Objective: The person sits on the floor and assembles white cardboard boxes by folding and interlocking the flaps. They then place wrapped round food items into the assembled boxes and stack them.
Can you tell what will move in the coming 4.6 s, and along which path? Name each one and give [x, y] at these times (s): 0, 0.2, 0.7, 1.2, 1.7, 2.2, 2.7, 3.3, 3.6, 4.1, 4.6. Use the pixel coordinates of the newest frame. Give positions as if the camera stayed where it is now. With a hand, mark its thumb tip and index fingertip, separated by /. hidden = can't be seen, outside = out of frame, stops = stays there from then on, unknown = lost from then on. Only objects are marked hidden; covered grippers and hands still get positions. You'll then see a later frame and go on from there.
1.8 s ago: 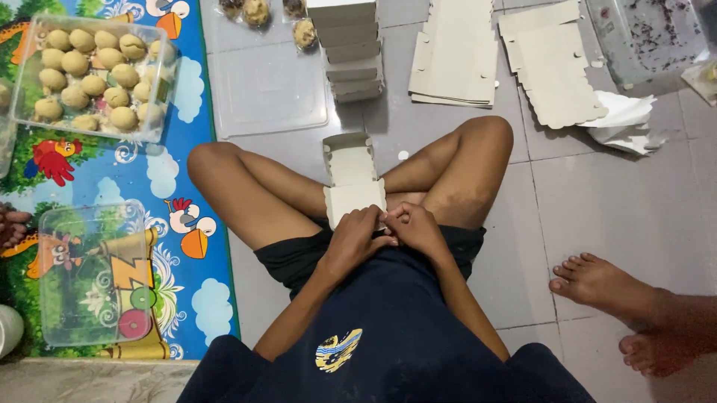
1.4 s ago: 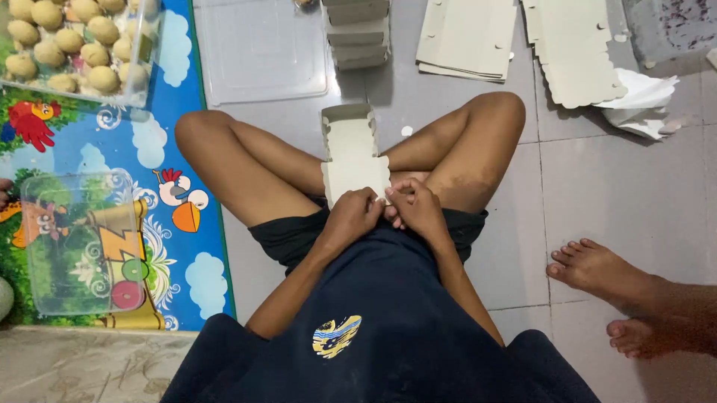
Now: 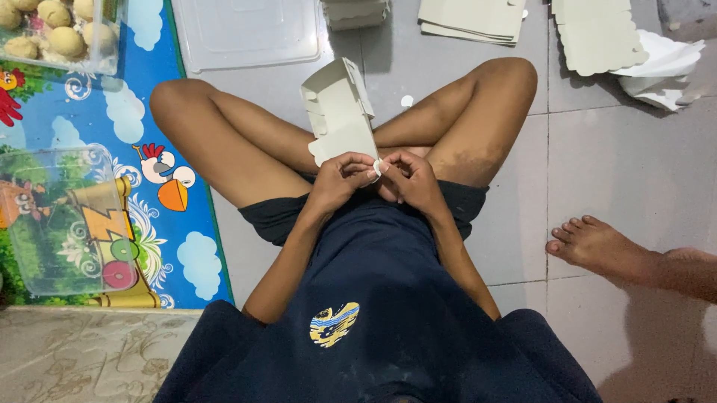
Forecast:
white cardboard box: [341, 114] [339, 114] [364, 117] [370, 118] [374, 114] [374, 108] [383, 94] [338, 74] [304, 56] [321, 54] [320, 53]
left hand: [376, 173]/[373, 161] [375, 169]/[371, 159] [377, 167]/[373, 154] [377, 167]/[372, 154] [374, 167]/[366, 159] [373, 161]/[363, 150] [374, 147]/[370, 134] [366, 111]/[354, 86] [365, 85]/[347, 58] [352, 68]/[339, 50] [357, 68]/[354, 46]
right hand: [381, 164]/[381, 165] [378, 165]/[379, 165] [381, 163]/[385, 166] [378, 166]/[386, 165] [376, 167]/[382, 166] [381, 162]/[382, 160] [380, 151]/[384, 144] [363, 125]/[367, 84] [372, 80]/[383, 76] [356, 60]/[366, 64] [359, 65]/[364, 63]

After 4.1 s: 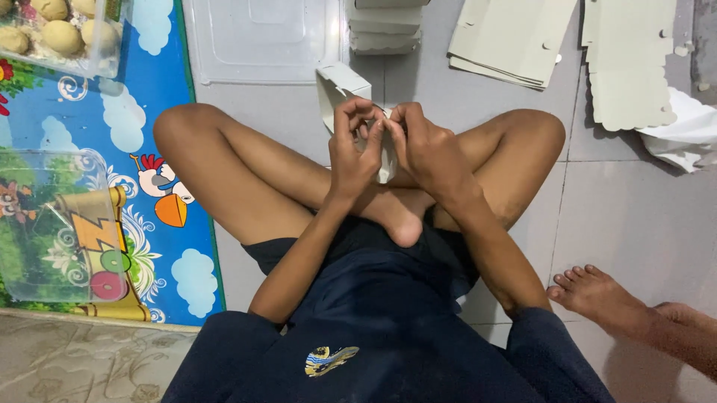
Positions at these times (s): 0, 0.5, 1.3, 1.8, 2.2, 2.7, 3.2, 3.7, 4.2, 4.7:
white cardboard box: [350, 106] [348, 101] [355, 105] [349, 112] [356, 107] [361, 111] [359, 110] [356, 115] [363, 118] [367, 107]
wrapped round pastry: hidden hidden hidden outside outside [343, 116] [356, 140] [354, 142] [354, 142] hidden
left hand: [380, 121]/[370, 103] [384, 118]/[384, 97] [320, 52]/[310, 35] outside outside [338, 121]/[347, 94] [348, 127]/[357, 126] [334, 111]/[326, 97] [325, 107]/[332, 88] [338, 101]/[330, 110]
right hand: [388, 120]/[398, 124] [388, 120]/[394, 119] [369, 90]/[374, 68] [374, 108]/[386, 80] [376, 112]/[386, 78] [382, 109]/[392, 74] [381, 112]/[389, 78] [382, 120]/[380, 101] [391, 102]/[388, 96] [397, 99]/[414, 83]

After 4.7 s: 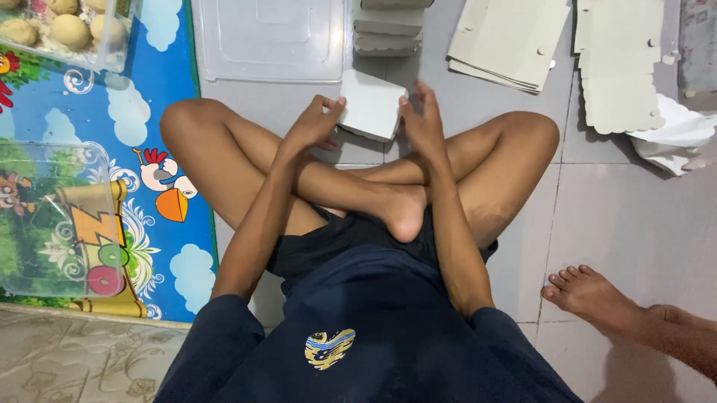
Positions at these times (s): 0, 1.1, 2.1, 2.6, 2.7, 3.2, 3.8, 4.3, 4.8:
white cardboard box: [371, 105] [367, 99] [363, 81] hidden hidden hidden hidden hidden outside
white cardboard box blank: [513, 39] [513, 39] [513, 39] [513, 39] [513, 39] [513, 39] [513, 39] [513, 39] [568, 3]
left hand: [344, 98]/[334, 108] [344, 111]/[335, 110] [330, 88]/[316, 61] unknown
right hand: [400, 97]/[416, 83] [382, 107]/[391, 106] [381, 97]/[387, 75] unknown

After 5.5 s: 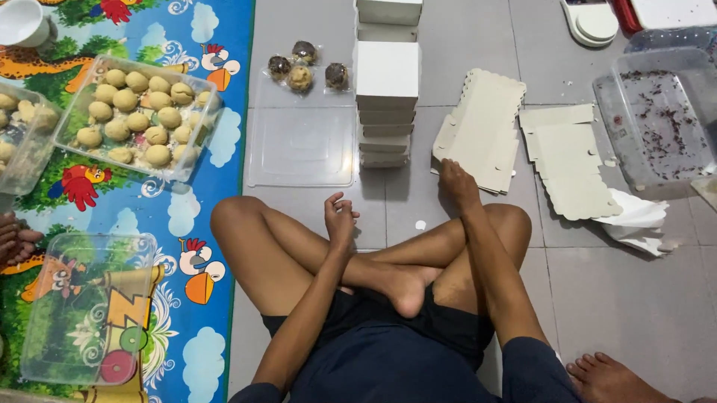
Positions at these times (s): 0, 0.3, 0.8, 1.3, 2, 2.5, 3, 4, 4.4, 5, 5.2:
white cardboard box blank: [485, 129] [486, 128] [495, 116] [429, 205] [360, 256] [361, 201] [374, 215] [374, 201] [379, 202] stops
left hand: [348, 205]/[342, 195] [348, 206]/[345, 196] [349, 205]/[350, 200] [370, 225]/[392, 225] [325, 256]/[334, 244] [321, 237]/[326, 230] [385, 265]/[371, 241] [376, 243]/[371, 254] [386, 242]/[382, 253] [386, 237]/[386, 245] [386, 240]/[387, 241]
right hand: [443, 176]/[446, 162] [450, 172]/[453, 167] [491, 156]/[497, 154] [410, 251]/[413, 247] [412, 274]/[405, 265] [412, 257]/[415, 251] [393, 241]/[396, 241] [395, 243]/[404, 230] [401, 247]/[411, 232] [393, 248]/[399, 237] [394, 245]/[401, 237]

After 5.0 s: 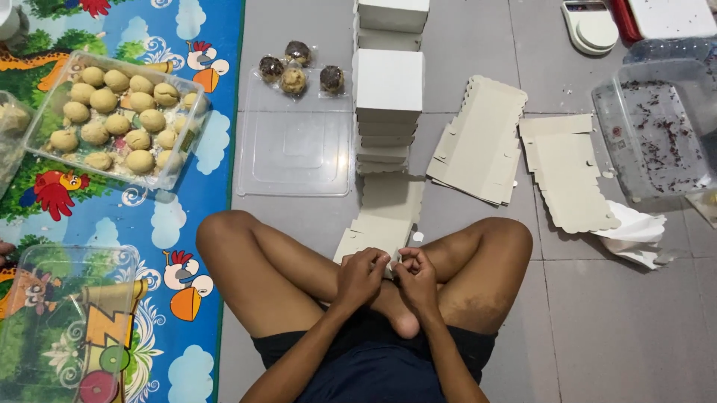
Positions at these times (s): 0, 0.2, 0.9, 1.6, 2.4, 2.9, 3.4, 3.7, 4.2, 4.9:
white cardboard box blank: [383, 222] [384, 222] [383, 218] [387, 220] [381, 264] [325, 209] [332, 212] [337, 210] [339, 212] [347, 210]
left hand: [388, 255]/[387, 262] [387, 256]/[388, 257] [383, 262]/[384, 251] [388, 266]/[392, 251] [400, 308]/[407, 302] [358, 206]/[361, 198] [374, 216]/[376, 214] [375, 218]/[374, 216] [375, 221]/[374, 220] [376, 223]/[379, 217]
right hand: [393, 263]/[399, 252] [395, 261]/[401, 252] [397, 262]/[405, 254] [390, 261]/[403, 252] [437, 260]/[421, 252] [376, 227]/[382, 223] [381, 219]/[381, 221] stops

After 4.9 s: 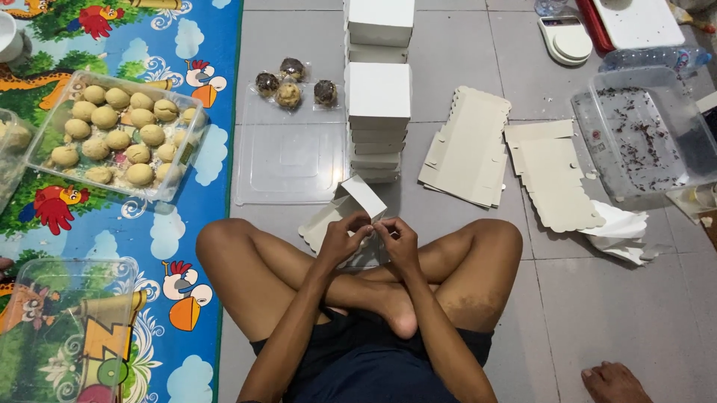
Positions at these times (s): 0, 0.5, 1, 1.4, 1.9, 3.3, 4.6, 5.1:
white cardboard box blank: [342, 215] [350, 217] [350, 216] [365, 230] [388, 247] [363, 246] [376, 243] [392, 223]
left hand: [371, 226]/[373, 220] [372, 230]/[379, 218] [377, 235]/[377, 217] [371, 251]/[378, 246] [370, 296]/[386, 294] [340, 261]/[307, 230] [334, 233]/[331, 222] [392, 253]/[383, 248]
right hand: [375, 223]/[378, 226] [381, 223]/[388, 232] [389, 218]/[383, 231] [416, 210]/[382, 209] [432, 241]/[400, 205] [387, 264]/[388, 230] [395, 246]/[391, 237] [410, 236]/[403, 236]

